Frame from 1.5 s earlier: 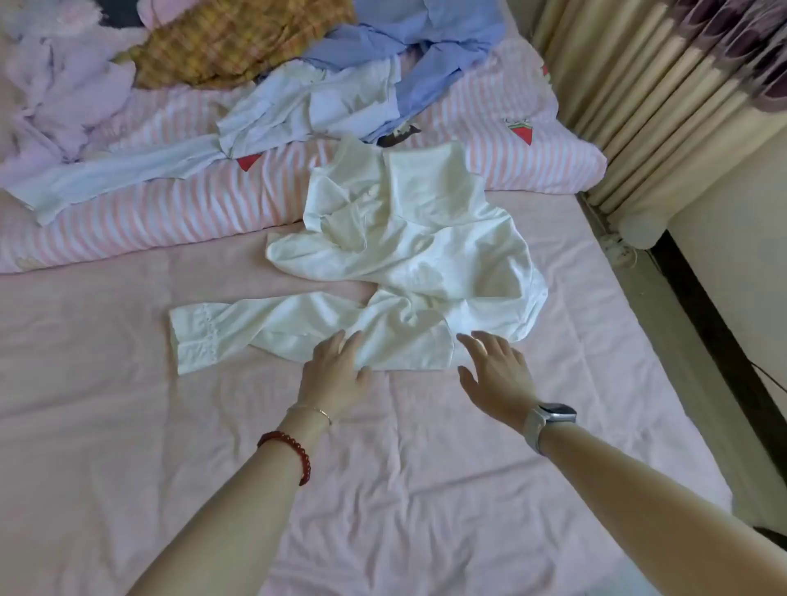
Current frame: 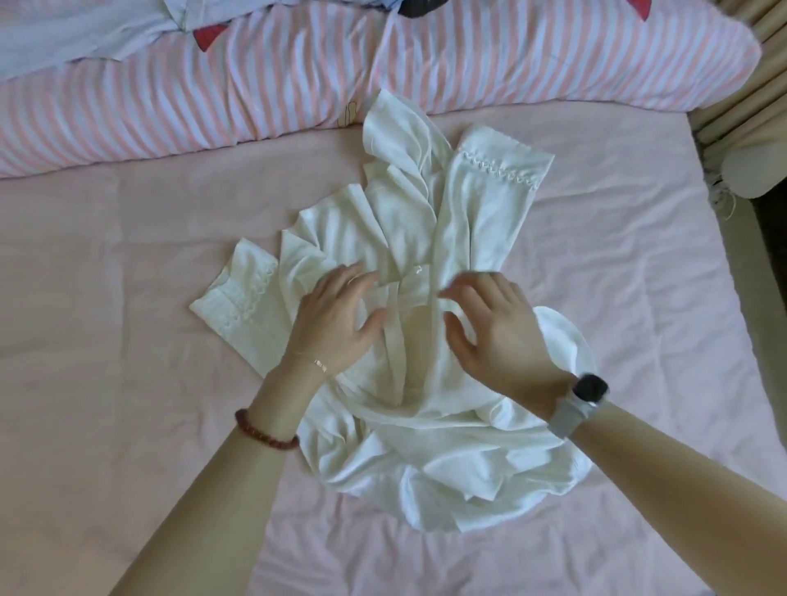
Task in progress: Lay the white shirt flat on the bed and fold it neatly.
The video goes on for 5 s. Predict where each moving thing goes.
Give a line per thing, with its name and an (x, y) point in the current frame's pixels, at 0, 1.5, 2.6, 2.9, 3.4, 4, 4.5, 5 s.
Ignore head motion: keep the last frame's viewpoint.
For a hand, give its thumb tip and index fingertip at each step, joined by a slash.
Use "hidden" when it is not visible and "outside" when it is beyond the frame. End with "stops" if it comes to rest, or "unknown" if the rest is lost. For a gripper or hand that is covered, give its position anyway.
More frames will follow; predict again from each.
white long-sleeved shirt: (412, 350) (409, 390) (411, 400) (394, 374) (400, 387) (410, 418) (403, 415) (407, 397)
left hand: (383, 306)/(375, 274) (344, 458)/(366, 427) (308, 427)/(295, 396) (459, 483)/(451, 431) (441, 453)/(426, 431) (482, 549)/(464, 550) (471, 491)/(461, 482) (441, 444)/(471, 416)
right hand: (449, 306)/(445, 289) (563, 500)/(560, 491) (493, 500)/(473, 466) (510, 464)/(502, 416) (527, 552)/(480, 541) (498, 446)/(483, 429) (558, 542)/(545, 497) (586, 545)/(579, 539)

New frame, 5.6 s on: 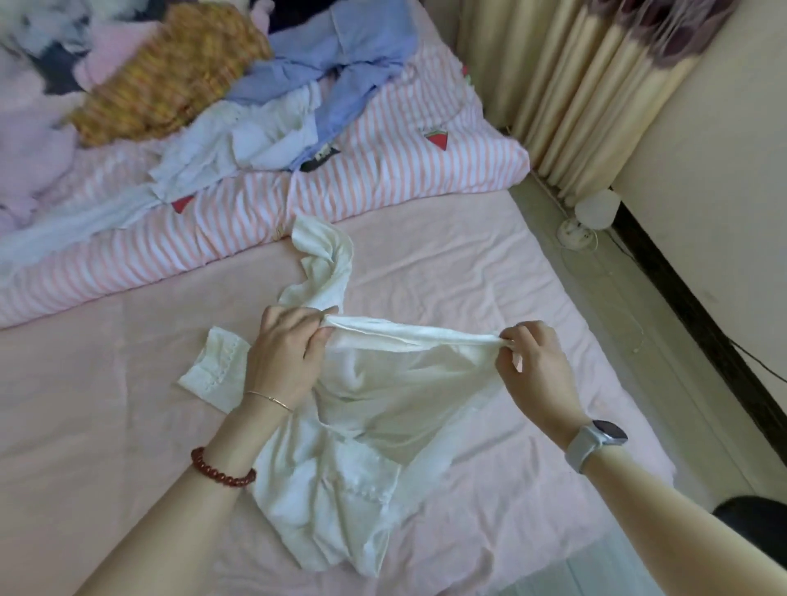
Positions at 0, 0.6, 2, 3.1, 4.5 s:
white long-sleeved shirt: (363, 418) hidden hidden outside (207, 434)

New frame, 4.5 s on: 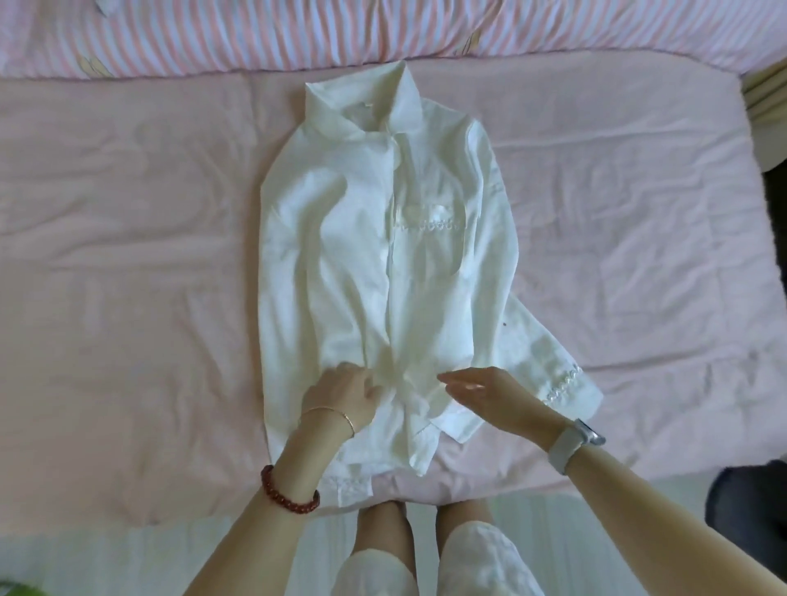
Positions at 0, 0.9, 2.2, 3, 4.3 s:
white long-sleeved shirt: (387, 276) (454, 245) (481, 258) (438, 313) (435, 300)
left hand: (380, 382)/(370, 376) (611, 195)/(615, 165) (548, 282)/(538, 258) (507, 381)/(506, 385) (471, 420)/(458, 422)
right hand: (445, 388)/(432, 373) outside/(776, 207) (667, 311)/(661, 299) (602, 404)/(589, 396) (567, 421)/(564, 434)

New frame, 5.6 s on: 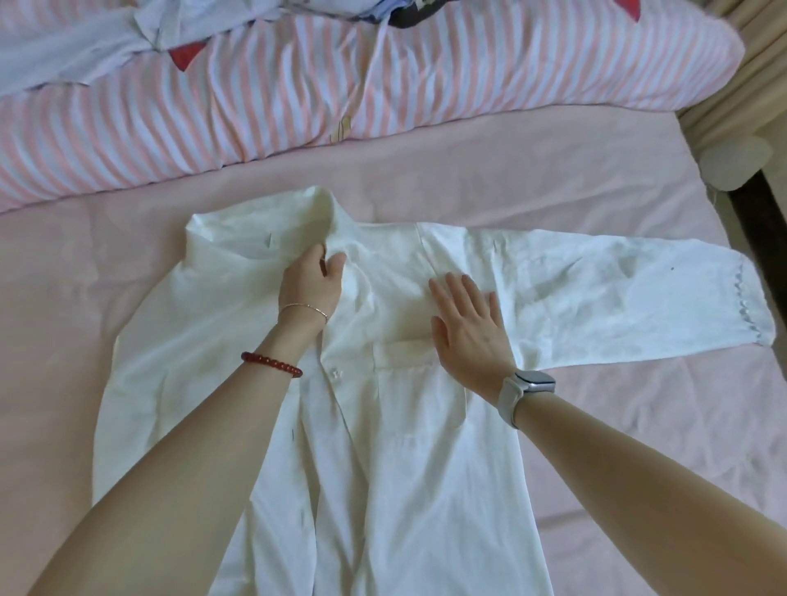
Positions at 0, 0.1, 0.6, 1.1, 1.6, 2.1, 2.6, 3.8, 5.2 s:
white long-sleeved shirt: (326, 436) (322, 420) (318, 406) (319, 388) (326, 419) (326, 423) (300, 479) (314, 494) (289, 503)
left hand: (336, 249)/(324, 272) (322, 221)/(312, 241) (340, 212)/(324, 237) (332, 207)/(313, 205) (313, 317)/(305, 299) outside/(234, 588) outside outside (140, 468)/(126, 437)
right hand: (438, 314)/(434, 273) (438, 304)/(432, 264) (437, 233)/(443, 211) (439, 243)/(433, 214) (415, 369)/(404, 334) outside outside outside (312, 475)/(309, 440)

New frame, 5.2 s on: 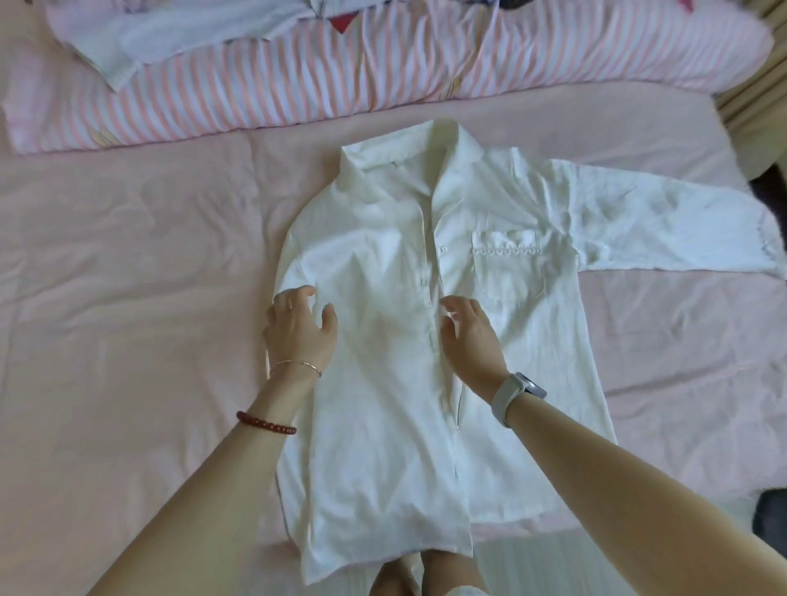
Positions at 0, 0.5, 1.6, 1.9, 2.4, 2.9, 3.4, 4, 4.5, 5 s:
white long-sleeved shirt: (430, 338) (434, 305) (433, 299) (433, 308) (426, 309) (415, 314) (387, 321) (382, 333) (388, 331) (395, 316)
left hand: (325, 305)/(308, 288) (329, 201)/(314, 206) (287, 331)/(280, 348) (223, 310)/(219, 315) (179, 407)/(175, 418) (155, 452)/(157, 470) (137, 505)/(111, 481) (121, 495)/(103, 499) (112, 512)/(105, 488) (192, 343)/(196, 364)
right hand: (449, 317)/(441, 299) (383, 186)/(390, 179) (377, 329)/(379, 296) (391, 319)/(384, 289) (369, 377)/(360, 361) (226, 412)/(186, 383) (260, 462)/(239, 462) (246, 441)/(231, 444) (277, 433)/(265, 428) (293, 356)/(276, 358)

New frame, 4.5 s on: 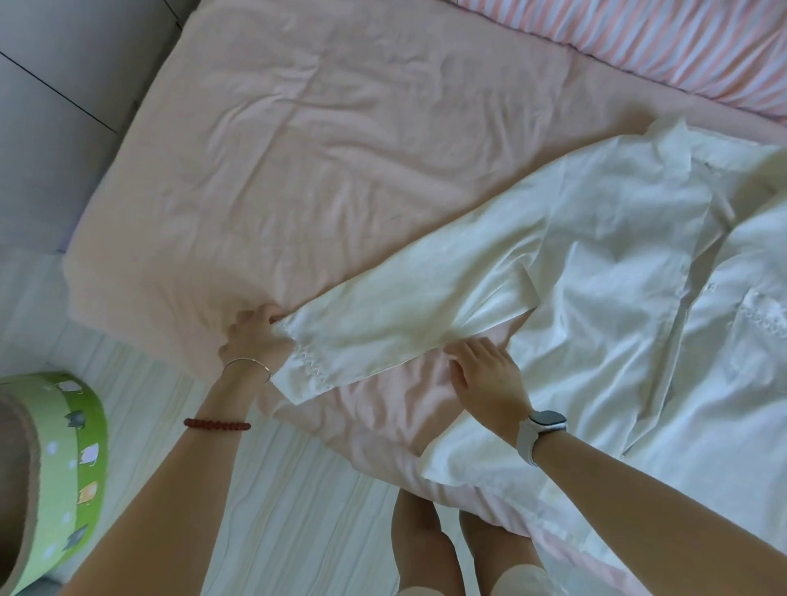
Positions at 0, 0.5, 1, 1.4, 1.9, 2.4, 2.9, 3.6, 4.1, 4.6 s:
white long-sleeved shirt: (658, 350) (664, 338) (677, 335) (676, 330) (663, 341) (660, 353) (674, 364) (686, 352) (696, 352) (666, 348)
left hand: (286, 341)/(283, 316) (420, 239)/(411, 259) (424, 235)/(418, 218) (399, 245)/(387, 219) (492, 407)/(470, 419) (468, 423)/(455, 428) (327, 350)/(346, 362) (506, 284)/(515, 261) (603, 227)/(595, 237) (643, 309)/(648, 274)
right hand: (458, 367)/(452, 356) (501, 306)/(488, 299) (538, 310)/(520, 293) (525, 294)/(515, 257) (615, 447)/(628, 431) (626, 500)/(623, 500) (543, 411)/(542, 374) (630, 320)/(625, 317) outside outside

